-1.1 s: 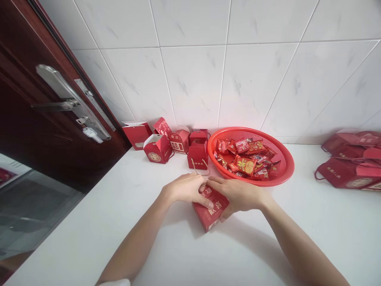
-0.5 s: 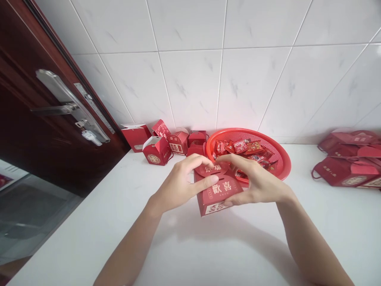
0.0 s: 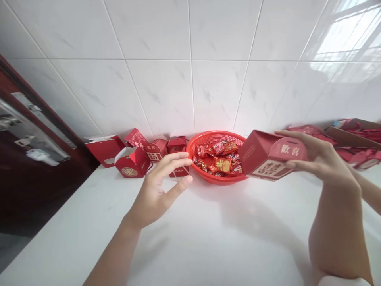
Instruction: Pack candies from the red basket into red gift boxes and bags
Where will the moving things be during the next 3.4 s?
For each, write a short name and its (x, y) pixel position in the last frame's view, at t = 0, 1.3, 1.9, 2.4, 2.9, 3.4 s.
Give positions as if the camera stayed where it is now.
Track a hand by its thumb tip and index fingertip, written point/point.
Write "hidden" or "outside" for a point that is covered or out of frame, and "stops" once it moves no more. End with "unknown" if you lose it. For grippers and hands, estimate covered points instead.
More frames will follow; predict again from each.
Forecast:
red house-shaped gift box: (271, 156) (213, 155) (290, 158) (279, 164) (292, 157) (292, 157)
left hand: (190, 178)/(193, 164) (210, 187)/(213, 181) (204, 191)/(208, 193) (203, 190)/(206, 192) (201, 188)/(205, 191) (193, 182)/(197, 183)
right hand: (279, 161)/(273, 134) (235, 133)/(218, 145) (291, 157)/(288, 147) (274, 163)/(273, 154) (265, 171)/(265, 161) (269, 163)/(274, 155)

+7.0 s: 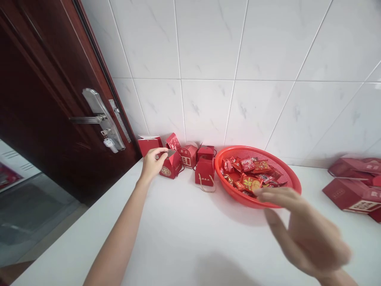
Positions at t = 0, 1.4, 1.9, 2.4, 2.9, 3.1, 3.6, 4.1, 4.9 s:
red gift box with cord handles: (170, 164) (218, 203) (225, 217) (223, 216) (223, 231) (227, 233) (234, 227) (233, 221) (233, 220)
left hand: (165, 154)/(169, 151) (213, 197)/(226, 183) (212, 206)/(222, 193) (211, 212)/(221, 197) (214, 242)/(220, 198) (221, 249)/(225, 202) (231, 241)/(230, 202) (233, 221)/(226, 192) (242, 174)/(243, 165)
right hand: (271, 213)/(265, 204) (226, 200)/(226, 181) (244, 200)/(232, 192) (247, 205)/(231, 195) (238, 208)/(230, 202) (236, 215)/(230, 199) (258, 216)/(243, 195) (259, 186)/(252, 173) (257, 182)/(249, 176)

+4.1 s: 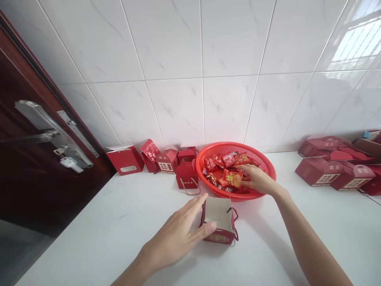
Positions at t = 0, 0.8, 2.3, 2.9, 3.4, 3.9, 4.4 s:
red candy packet with black character: hidden hidden (230, 160) (229, 163) (228, 165) (227, 168) (226, 168)
left hand: (214, 224)/(207, 194) (224, 172)/(224, 162) (224, 170)/(228, 162) (221, 166)/(225, 156) (223, 169)/(224, 158) (228, 171)/(226, 172) (229, 172)/(220, 179)
right hand: (241, 180)/(234, 168) (239, 176)/(231, 172) (240, 161)/(235, 158) (232, 166)/(231, 165) (235, 167)/(236, 168) (230, 166)/(229, 162) (229, 166)/(233, 170)

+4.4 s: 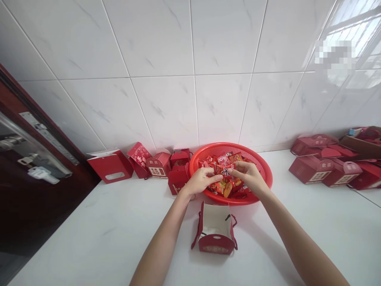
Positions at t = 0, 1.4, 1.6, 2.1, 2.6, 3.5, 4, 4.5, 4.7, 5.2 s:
red candy packet with black character: (223, 172) (219, 178) (218, 179) (213, 163) (201, 157) (207, 159) (209, 161) stops
dark red candy packet with white label: hidden hidden hidden hidden hidden hidden hidden hidden (221, 178) (223, 167)
left hand: (226, 176)/(216, 183) (227, 185)/(224, 183) (226, 184)/(225, 181) (217, 165)/(213, 168) (204, 157)/(200, 162) (209, 160)/(207, 161) (212, 162)/(210, 162) stops
right hand: (226, 169)/(229, 173) (224, 175)/(240, 180) (223, 180)/(236, 184) (225, 172)/(225, 172) (225, 176)/(225, 175) (226, 181)/(220, 176) (232, 195)/(217, 189) unknown

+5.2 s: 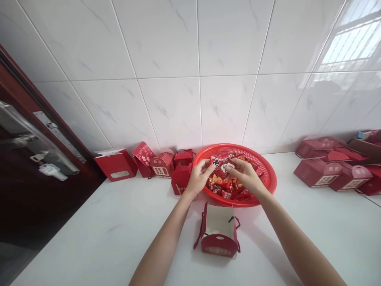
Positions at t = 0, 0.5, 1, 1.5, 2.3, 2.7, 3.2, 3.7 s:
small red and gold candy packet: hidden hidden hidden hidden hidden (235, 152) (226, 159) (222, 161)
left hand: (217, 164)/(216, 163) (219, 170)/(215, 161) (216, 166)/(211, 159) (217, 167)/(212, 160) (217, 167)/(212, 159) (215, 165)/(210, 158) (218, 167)/(214, 160) (220, 169)/(215, 161)
right hand: (223, 166)/(224, 167) (222, 169)/(226, 171) (228, 173)/(239, 176) (236, 188)/(223, 185) (224, 178)/(223, 180) (234, 151)/(233, 153) (229, 155)/(229, 157) (225, 159)/(226, 161)

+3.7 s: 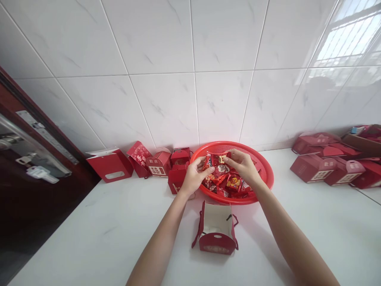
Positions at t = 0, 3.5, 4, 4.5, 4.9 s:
red candy packet with black character: (208, 160) (202, 159) (202, 158) (203, 159) (192, 186)
dark red candy packet with white label: (222, 168) (216, 165) (217, 166) (215, 173) (192, 207)
small red wrapped candy: hidden hidden (231, 153) (229, 160) (230, 184)
left hand: (217, 168)/(213, 159) (210, 163)/(204, 157) (209, 164)/(205, 156) (210, 167)/(207, 157) (193, 195)/(200, 183)
right hand: (222, 157)/(223, 159) (218, 171)/(214, 169) (230, 149)/(231, 151) (226, 158)/(225, 158) (228, 183)/(229, 183)

